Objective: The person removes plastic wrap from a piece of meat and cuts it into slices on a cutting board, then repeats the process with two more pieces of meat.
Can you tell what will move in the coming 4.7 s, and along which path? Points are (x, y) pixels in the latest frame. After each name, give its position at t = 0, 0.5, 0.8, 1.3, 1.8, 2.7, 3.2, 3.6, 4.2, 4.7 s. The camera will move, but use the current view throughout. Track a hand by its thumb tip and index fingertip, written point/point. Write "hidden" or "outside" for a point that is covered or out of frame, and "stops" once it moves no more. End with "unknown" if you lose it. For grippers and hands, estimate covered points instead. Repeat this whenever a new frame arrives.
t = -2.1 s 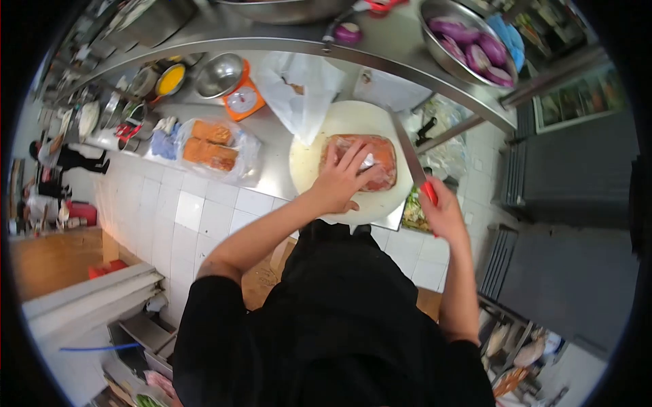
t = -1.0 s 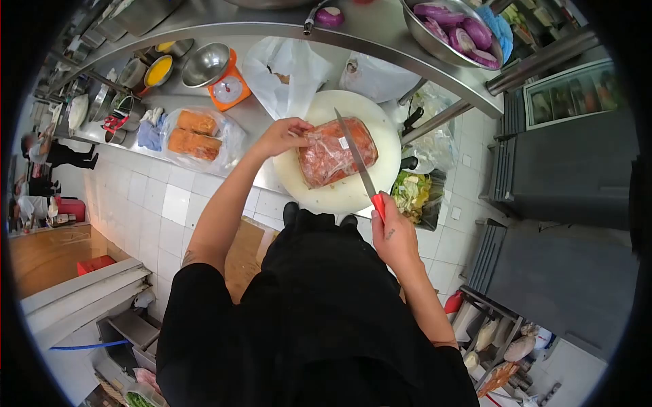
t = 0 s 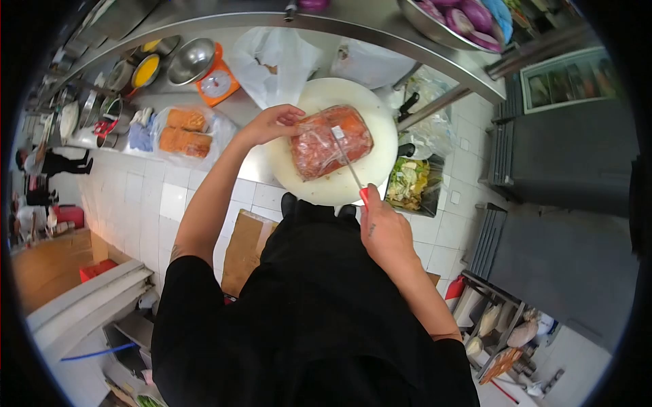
red-handled knife: (348, 163) (349, 168) (345, 155) (345, 152) (335, 141) (340, 158) (334, 161) (314, 136) (325, 153) (351, 169)
wrapped meat block with white label: (330, 141) (330, 142) (336, 140) (338, 140) (339, 137) (367, 112) stops
left hand: (297, 132)/(303, 117) (297, 133)/(315, 108) (324, 166)/(323, 141) (319, 175)/(323, 151) (321, 172)/(326, 148) (284, 152)/(284, 130) (293, 153)/(306, 135) (304, 161)/(308, 140) (307, 164)/(312, 138) (304, 159)/(303, 131)
right hand: (365, 209)/(373, 186) (362, 211)/(372, 190) (366, 204)/(376, 200) (359, 180)/(374, 182) (342, 170)/(353, 170) (359, 199)/(367, 192) (353, 206)/(363, 207) (337, 168)/(343, 170) (337, 188)/(348, 188) (369, 201)/(379, 204)

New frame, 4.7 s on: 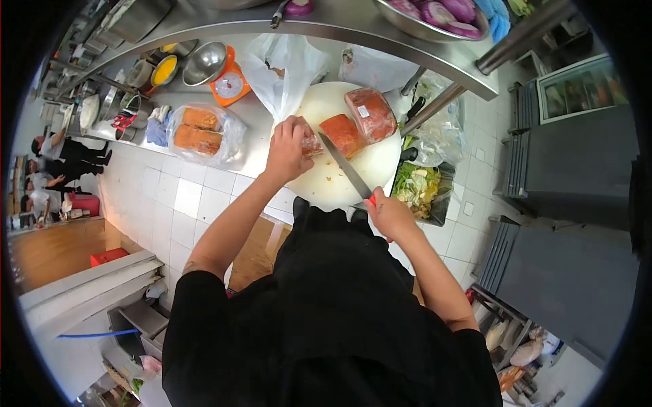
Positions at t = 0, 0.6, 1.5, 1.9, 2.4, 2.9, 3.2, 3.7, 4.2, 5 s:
red-handled knife: (350, 171) (352, 170) (401, 192) (456, 233) (385, 201) (343, 173) (335, 159) (301, 129) (306, 138) (376, 160)
square chunk of cured meat: (307, 140) (302, 149) (298, 142) (298, 142) (302, 145) (303, 155) (298, 147) (300, 147) (302, 147) (291, 144)
piece of clear plastic wrap: (309, 140) (301, 147) (264, 155) hidden hidden hidden hidden hidden hidden hidden
left hand: (307, 159)/(305, 132) (290, 163)/(314, 136) (255, 148)/(252, 149) (442, 136)/(435, 127) (307, 143)/(314, 128) (301, 174)/(306, 138) (304, 163)/(293, 132) (303, 159)/(289, 146) (302, 161)/(290, 148) (322, 154)/(318, 134)
right hand: (367, 203)/(377, 206) (368, 197)/(377, 196) (405, 231)/(406, 227) (445, 261)/(442, 262) (403, 235)/(407, 233) (360, 206)/(366, 204) (350, 195)/(356, 190) (323, 169)/(327, 165) (331, 176)/(333, 173) (384, 200)/(387, 204)

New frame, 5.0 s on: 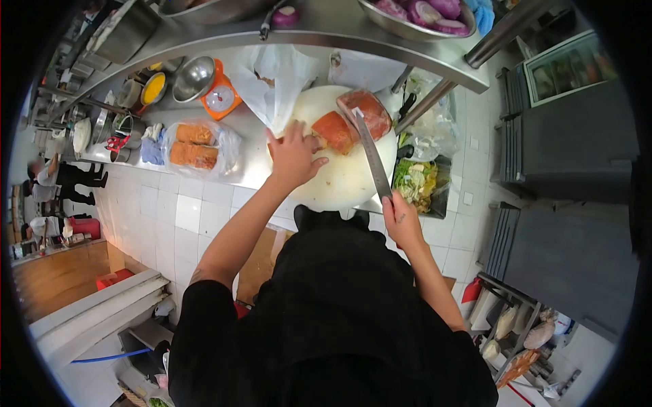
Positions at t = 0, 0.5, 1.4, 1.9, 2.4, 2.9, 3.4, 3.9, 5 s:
red-handled knife: (374, 161) (376, 181) (351, 180) (353, 185) (332, 179) (328, 166) (313, 163) (305, 158) (308, 161)
square chunk of cured meat: (289, 151) (289, 151) (189, 72) (207, 71) (204, 68) (294, 159) (298, 165) stops
fatty meat end piece: (315, 143) outside hidden hidden hidden hidden hidden hidden hidden
left hand: (320, 159)/(313, 139) outside (194, 75)/(180, 62) (213, 76)/(203, 58) (209, 72)/(199, 56) (298, 161)/(287, 142) (300, 174)/(297, 163) (302, 174)/(301, 163) (304, 175)/(301, 167)
right hand: (385, 200)/(388, 203) (387, 216)/(392, 219) (365, 213)/(371, 216) (363, 219)/(368, 226) (351, 211)/(359, 215) (346, 197)/(352, 195) (341, 199)/(348, 198) (330, 189)/(333, 189) (329, 186)/(330, 183)

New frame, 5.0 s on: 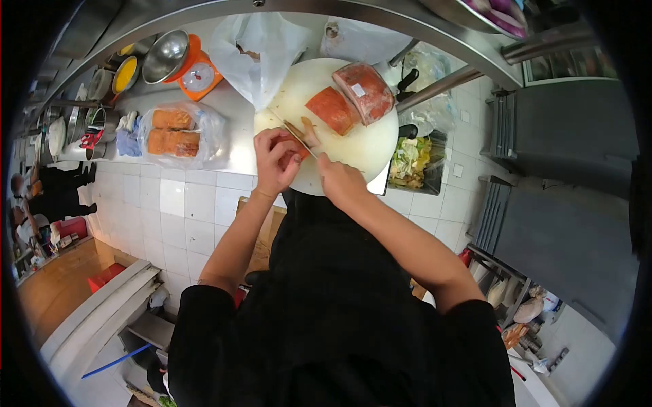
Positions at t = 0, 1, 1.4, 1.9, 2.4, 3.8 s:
red-handled knife: (303, 143) (312, 152) (313, 156) (311, 162) (312, 162) (359, 163)
square chunk of cured meat: (293, 149) (283, 160) stops
left hand: (299, 160)/(296, 151) (308, 77)/(302, 65) (331, 100)/(322, 88) (318, 119)/(314, 107) (304, 107)/(296, 94) unknown
right hand: (327, 171)/(327, 167) (333, 180)/(338, 175) (335, 182)/(338, 177) (335, 184)/(337, 182) (335, 183)/(339, 180) (380, 196)/(387, 198)

